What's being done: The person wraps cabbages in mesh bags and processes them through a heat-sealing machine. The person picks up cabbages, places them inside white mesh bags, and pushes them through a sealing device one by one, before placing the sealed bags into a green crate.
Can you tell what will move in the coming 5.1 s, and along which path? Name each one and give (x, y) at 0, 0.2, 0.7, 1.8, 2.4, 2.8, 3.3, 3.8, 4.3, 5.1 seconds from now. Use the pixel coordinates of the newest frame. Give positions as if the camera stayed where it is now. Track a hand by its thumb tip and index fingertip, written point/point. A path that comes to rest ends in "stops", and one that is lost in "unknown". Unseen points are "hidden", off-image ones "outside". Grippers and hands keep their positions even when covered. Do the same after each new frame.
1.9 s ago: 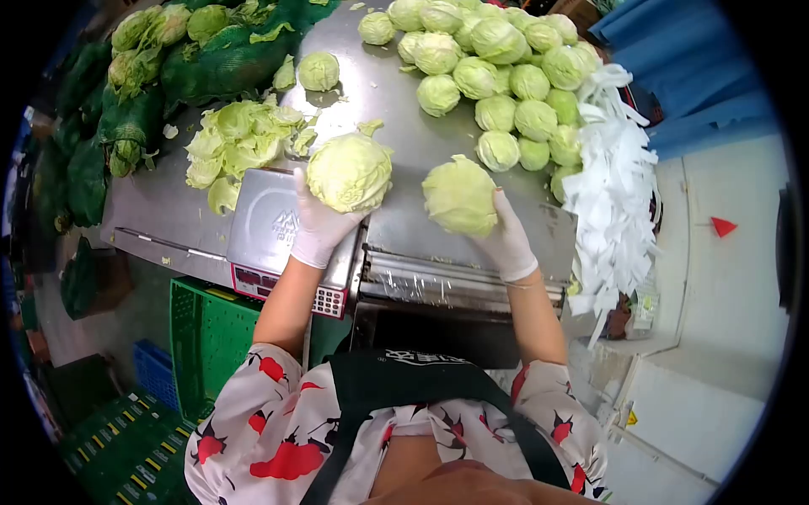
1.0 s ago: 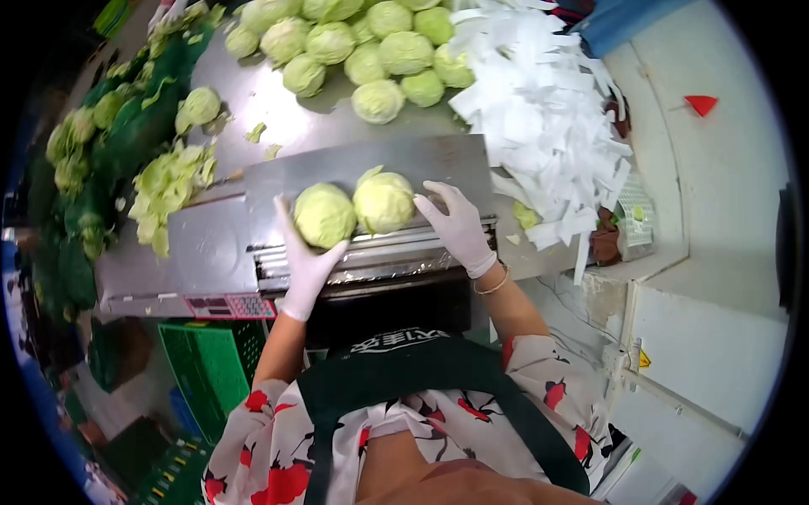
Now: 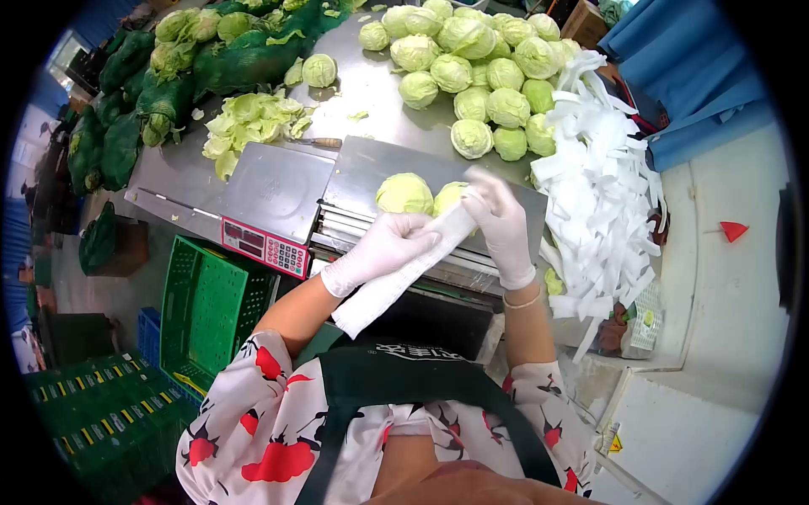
pale green cabbage: (403, 197) (403, 197) (403, 197) (403, 197) (404, 200) (410, 182) (424, 194) (412, 203) (416, 188) (419, 174)
pale green cabbage: (453, 199) (453, 199) (453, 199) (453, 199) (459, 207) (462, 197) (471, 209) (463, 216) (466, 206) (463, 195)
white mesh bag: (404, 269) (416, 283) (538, 253) (446, 285) (433, 203) (436, 194) (447, 204) (438, 210) (441, 197) (440, 187)
left hand: (433, 232)/(438, 231) (378, 208)/(421, 227) (402, 239)/(424, 232) (375, 253)/(409, 258) (389, 179)/(385, 179) (399, 147)/(414, 154) (425, 171)/(420, 153) (398, 165)/(416, 155) (344, 243)/(340, 212) (415, 195)/(411, 141)
right hand: (473, 196)/(472, 180) (473, 195)/(465, 186) (457, 234)/(470, 215) (496, 269)/(477, 258) (488, 190)/(487, 204) (483, 186)/(475, 181) (499, 201)/(498, 187) (494, 202)/(484, 195) (475, 276)/(503, 273) (451, 215)/(488, 175)

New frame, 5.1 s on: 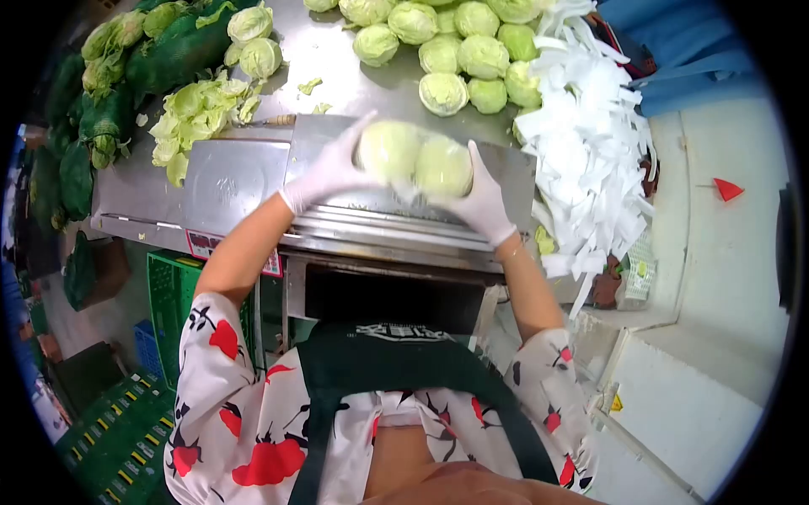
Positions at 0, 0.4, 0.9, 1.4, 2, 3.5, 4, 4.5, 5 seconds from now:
pale green cabbage: (389, 151) (367, 279) (360, 305) (331, 303) (332, 330) (204, 295) hidden hidden hidden
pale green cabbage: (444, 168) (428, 289) (411, 309) (382, 298) (384, 328) (220, 299) hidden hidden hidden
white mesh bag: (416, 162) (397, 284) (385, 305) (358, 299) (359, 327) (218, 297) hidden hidden hidden
pale green cabbage: (260, 58) (260, 58) (260, 58) (260, 58) (260, 58) (260, 58) (260, 58) (258, 55) (239, 75)
white mesh bag: hidden hidden hidden hidden hidden hidden hidden (549, 63) (464, 120)
left hand: (387, 182)/(374, 115) (358, 279)/(358, 264) (318, 321)/(326, 300) (297, 310)/(308, 301) (318, 342)/(323, 342) (198, 286)/(201, 285) (173, 152)/(160, 145) (273, 53)/(249, 37) (235, 66)/(235, 69)
right hand: (432, 198)/(471, 145) (433, 299)/(428, 283) (435, 338)/(438, 327) (417, 337)/(439, 308) (412, 343)/(416, 348) (341, 205)/(342, 195) (532, 120)/(530, 106) (576, 53)/(598, 40) (516, 68)/(519, 59)

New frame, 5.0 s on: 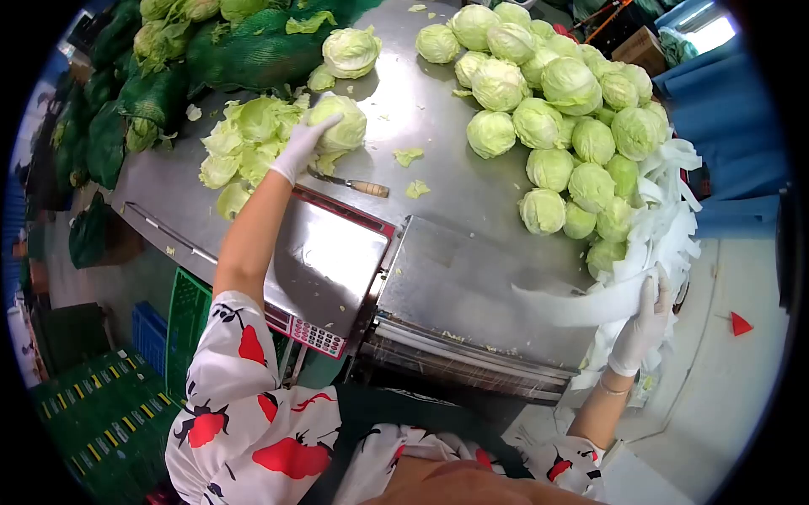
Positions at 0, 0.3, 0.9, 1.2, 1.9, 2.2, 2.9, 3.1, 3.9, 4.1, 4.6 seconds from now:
pale green cabbage: (338, 124) (340, 144) (284, 221) (255, 263) (296, 272) (291, 268) (291, 262) (293, 258) (287, 257) (314, 265) (508, 364)
white mesh bag: (588, 304) (580, 373) (520, 414) (496, 425) (378, 372) (348, 340) (368, 323) (375, 316) (416, 382) (453, 452) (527, 465)
left hand: (340, 115)/(332, 111) (296, 128)/(336, 127) (237, 217)/(284, 204) (287, 294)/(217, 244) (271, 264)/(290, 254) (285, 259)/(271, 231) (284, 244)/(279, 224) (285, 243)/(280, 223) (290, 261)/(272, 226) (305, 268)/(297, 230) (513, 372)/(515, 318)
right hand: (650, 281)/(652, 263) (610, 298)/(602, 293) (496, 315)/(482, 301) (423, 341)/(416, 330) (329, 292)/(329, 264) (303, 282)/(305, 246) (301, 254)/(309, 242) (314, 244)/(323, 239) (350, 319)/(344, 321) (390, 405)/(384, 396) (537, 415)/(537, 413)

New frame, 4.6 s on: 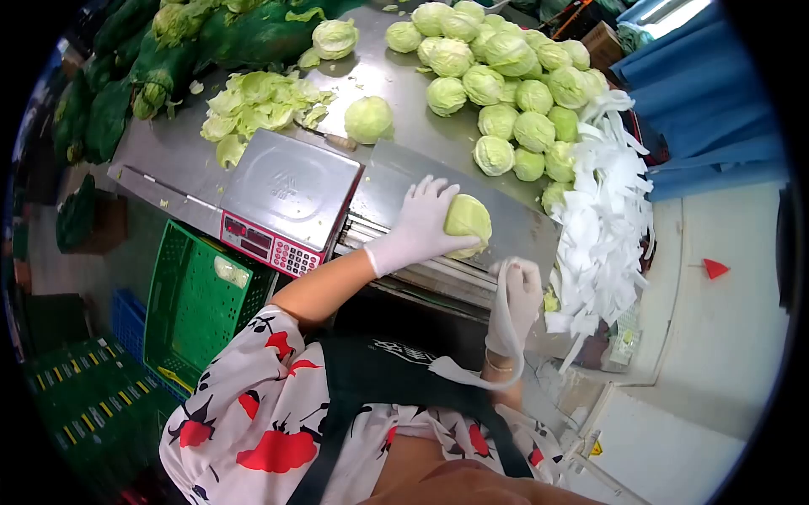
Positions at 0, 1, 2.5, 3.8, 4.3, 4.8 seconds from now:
pale green cabbage: (463, 225) (465, 221) (465, 221) (413, 334) (405, 329) (391, 356)
white mesh bag: (506, 341) (449, 305) (467, 208) (412, 334) (403, 328) (391, 356)
left hand: (470, 239)/(461, 184) (409, 268)/(433, 278) (363, 254)/(349, 216) (407, 317)/(402, 336) (354, 316)/(365, 298) (362, 359)/(366, 352)
right hand: (501, 272)/(500, 268) (508, 304)/(496, 309) (509, 288)/(535, 286) (445, 314)/(413, 319) (456, 362)/(447, 372) (390, 354)/(385, 343)

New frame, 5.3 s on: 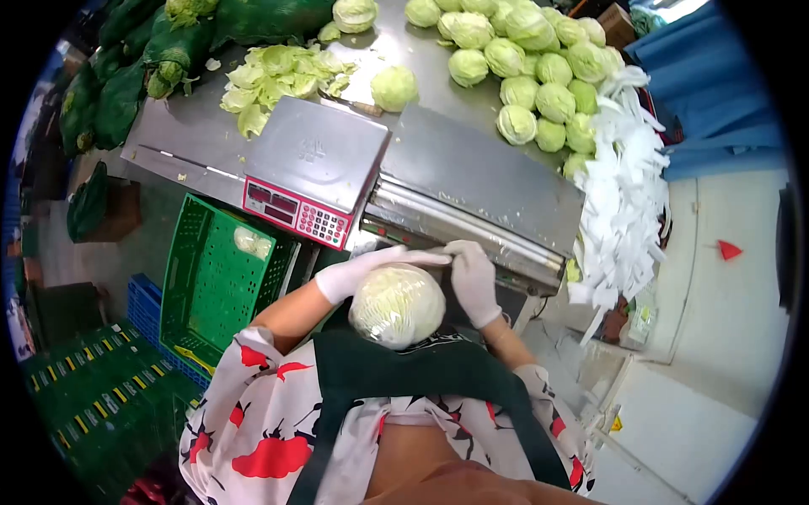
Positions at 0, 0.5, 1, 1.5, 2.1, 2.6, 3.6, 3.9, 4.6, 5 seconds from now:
pale green cabbage: (397, 306) (230, 259) stops
white mesh bag: (397, 306) (230, 259) stops
large pale green cabbage: (354, 13) (354, 13) (357, 6) (360, 12) (351, 56) (391, 85) (507, 190) (501, 185) stops
white mesh bag: hidden hidden hidden hidden hidden hidden hidden hidden (532, 299) (565, 270)
left hand: (410, 252)/(444, 261) (213, 221)/(217, 225) (364, 15)/outside (369, 15)/outside (346, 53)/(356, 42) (346, 55)/(379, 54) (520, 164)/(510, 142) (500, 130)/(502, 131) (564, 253)/(574, 255) (527, 243)/(535, 238)
right hand: (457, 255)/(451, 251) (489, 132)/(488, 127) (468, 118)/(466, 115) (467, 118)/(465, 117) (468, 118)/(466, 123) (467, 120)/(459, 119) (602, 194)/(607, 197) (602, 199)/(600, 207) (595, 228)/(595, 220) (564, 236)/(564, 227)

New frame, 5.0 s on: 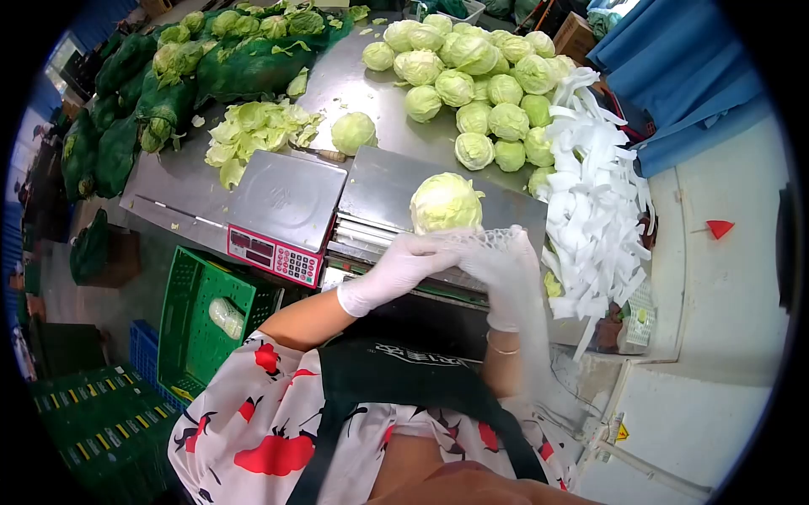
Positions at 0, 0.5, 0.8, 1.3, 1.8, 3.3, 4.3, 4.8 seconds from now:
large pale green cabbage: (446, 207) (446, 207) (446, 207) (450, 220) (430, 241) (441, 203) (434, 242) (415, 334)
white mesh bag: (508, 278) (468, 277) (442, 264) (452, 215) (443, 245) (445, 201) (434, 242) (415, 334)
left hand: (453, 255)/(466, 249) (419, 260)/(432, 281) (402, 252)/(408, 241) (416, 168)/(433, 175) (413, 210)/(437, 205) (354, 249)/(344, 212) (418, 232)/(425, 218) (368, 343)/(383, 327)
right hand: (500, 244)/(499, 235) (536, 263)/(511, 244) (490, 254)/(492, 253) (503, 192)/(487, 212) (491, 242)/(481, 234) (495, 283)/(519, 278) (464, 234)/(449, 226) (452, 359)/(442, 354)

